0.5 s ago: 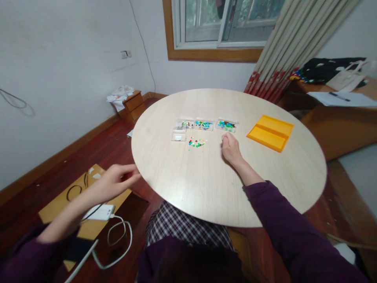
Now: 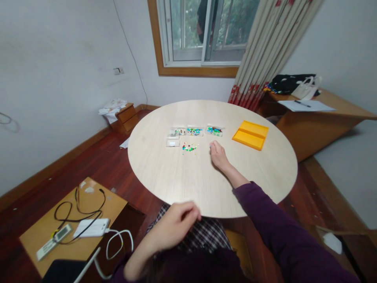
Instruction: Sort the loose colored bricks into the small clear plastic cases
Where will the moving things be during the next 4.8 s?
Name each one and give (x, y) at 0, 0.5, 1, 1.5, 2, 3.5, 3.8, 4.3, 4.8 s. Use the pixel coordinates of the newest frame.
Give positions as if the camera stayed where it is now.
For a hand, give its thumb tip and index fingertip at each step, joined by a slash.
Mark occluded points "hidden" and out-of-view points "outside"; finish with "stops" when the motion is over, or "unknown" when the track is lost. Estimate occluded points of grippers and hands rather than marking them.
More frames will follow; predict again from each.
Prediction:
left hand: (201, 207)/(203, 218) (219, 161)/(219, 162) (209, 155)/(210, 157) (167, 132)/(169, 132) (166, 133)/(166, 133) (169, 134)/(168, 136) (169, 134)/(168, 136) (169, 134)/(167, 135) (164, 132)/(163, 135)

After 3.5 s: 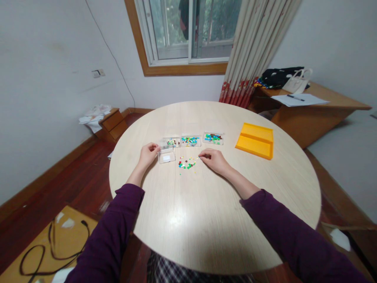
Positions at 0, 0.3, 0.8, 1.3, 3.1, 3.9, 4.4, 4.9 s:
small clear hinged plastic case with white label: (167, 153) (166, 153) (166, 153) (164, 156) (158, 153) stops
tiny red brick: (180, 157) (180, 157) (180, 157) (180, 157) (178, 157) (181, 147) (173, 147) (162, 157)
left hand: (160, 148)/(159, 150) (160, 148)/(159, 150) (160, 148)/(159, 150) (154, 147)/(154, 150) (149, 144)/(149, 146) stops
right hand: (202, 158)/(198, 159) (201, 158)/(197, 157) (202, 158)/(197, 157) (206, 152)/(199, 149) (182, 157)/(180, 159) (180, 148)/(183, 151) (173, 149)/(175, 151) (165, 152)/(163, 156)

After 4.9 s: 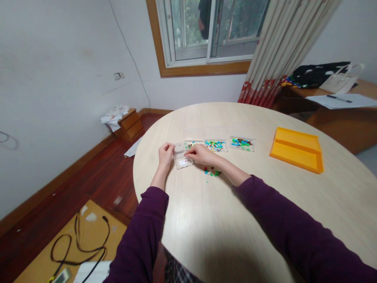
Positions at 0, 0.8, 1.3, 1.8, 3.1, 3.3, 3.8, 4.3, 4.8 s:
right hand: (189, 156)/(186, 160) (209, 161)/(207, 166) (212, 163)/(211, 167) (212, 155)/(213, 157) (211, 158)/(210, 161) (214, 155)/(212, 157) (215, 155)/(214, 157) (214, 157)/(211, 159) (216, 156)/(211, 156)

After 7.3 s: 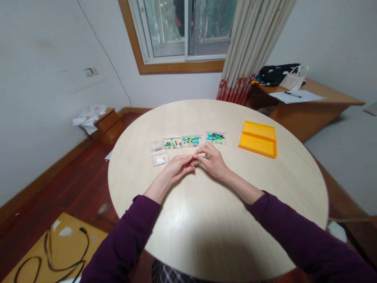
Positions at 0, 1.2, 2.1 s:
left hand: (196, 157)/(196, 159) (179, 147)/(175, 150) (187, 154)/(186, 155)
right hand: (194, 155)/(194, 158) (210, 148)/(207, 148) (186, 152)/(184, 156)

